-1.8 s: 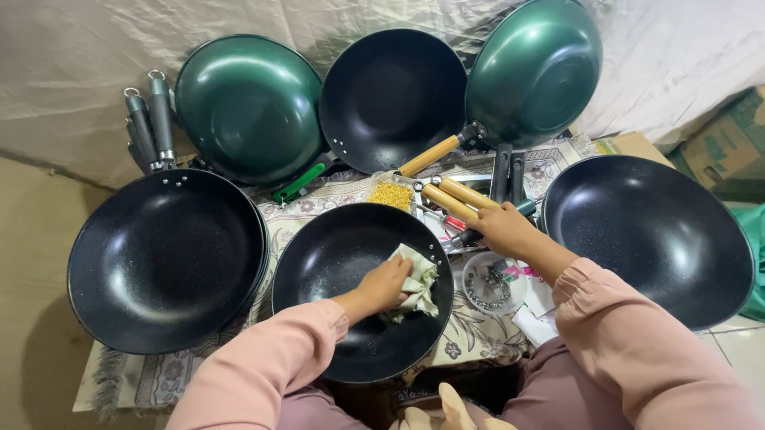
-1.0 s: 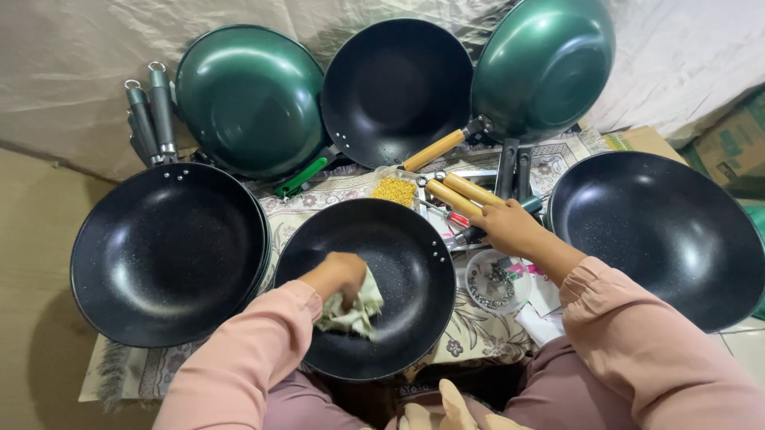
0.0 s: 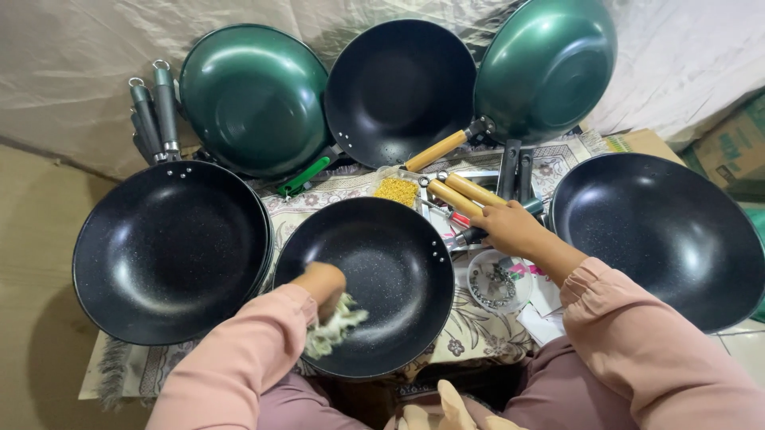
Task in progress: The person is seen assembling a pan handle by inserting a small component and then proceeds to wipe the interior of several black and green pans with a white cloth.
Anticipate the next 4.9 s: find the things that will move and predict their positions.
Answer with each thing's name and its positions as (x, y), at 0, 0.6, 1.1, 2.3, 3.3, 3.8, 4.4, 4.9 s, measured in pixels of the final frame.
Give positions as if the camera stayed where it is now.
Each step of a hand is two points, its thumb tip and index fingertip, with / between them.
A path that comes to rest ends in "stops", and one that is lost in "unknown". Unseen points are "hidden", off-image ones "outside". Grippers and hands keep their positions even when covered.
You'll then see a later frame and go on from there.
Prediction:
white wiping cloth: (335, 325) (435, 284) (415, 233) (371, 335) (339, 278) (374, 230) (433, 243) (425, 310)
left hand: (333, 292)/(332, 285) (424, 279)/(430, 270) (406, 233)/(402, 227) (370, 325)/(373, 311) (339, 251)/(328, 254) (362, 230)/(357, 222) (438, 269)/(431, 238) (414, 319)/(424, 305)

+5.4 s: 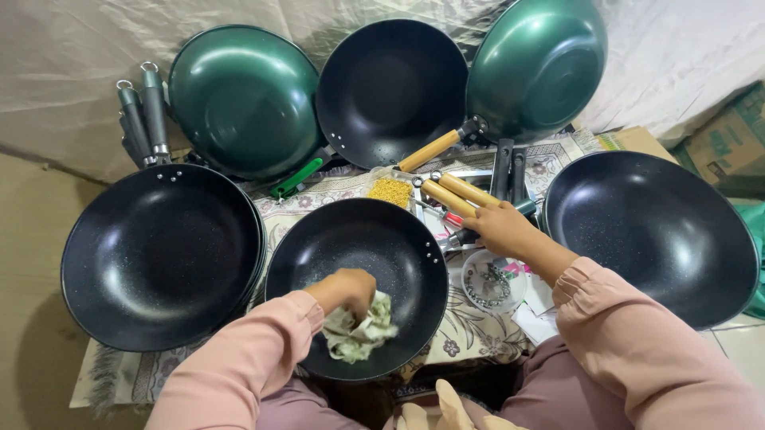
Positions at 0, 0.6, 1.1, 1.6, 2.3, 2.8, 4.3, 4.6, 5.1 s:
white wiping cloth: (360, 330) (328, 265) (335, 336) (404, 310) (350, 284) (392, 260) (463, 285) (459, 307) (379, 318)
left hand: (357, 319)/(360, 310) (322, 252)/(319, 253) (327, 315)/(330, 304) (396, 297)/(396, 292) (340, 275)/(344, 267) (384, 264)/(378, 254) (441, 290)/(459, 288) (435, 303)/(452, 303) (369, 311)/(371, 304)
right hand: (479, 244)/(466, 227) (479, 245)/(465, 227) (478, 246)/(464, 227) (481, 246)/(464, 227) (528, 222)/(508, 205) (532, 218)/(519, 198) stops

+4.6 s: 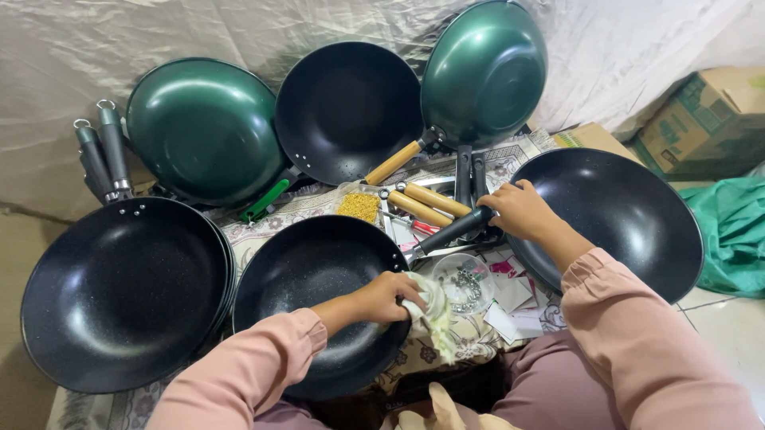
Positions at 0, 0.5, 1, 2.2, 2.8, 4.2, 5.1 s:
white wiping cloth: (432, 313) (359, 332) (342, 248) (270, 297) (382, 310) (344, 288) (310, 348)
left hand: (409, 311)/(424, 309) (348, 325)/(350, 319) (349, 275)/(339, 247) (305, 302)/(301, 303) (394, 317)/(388, 310) (355, 283)/(353, 279) (311, 339)/(318, 328)

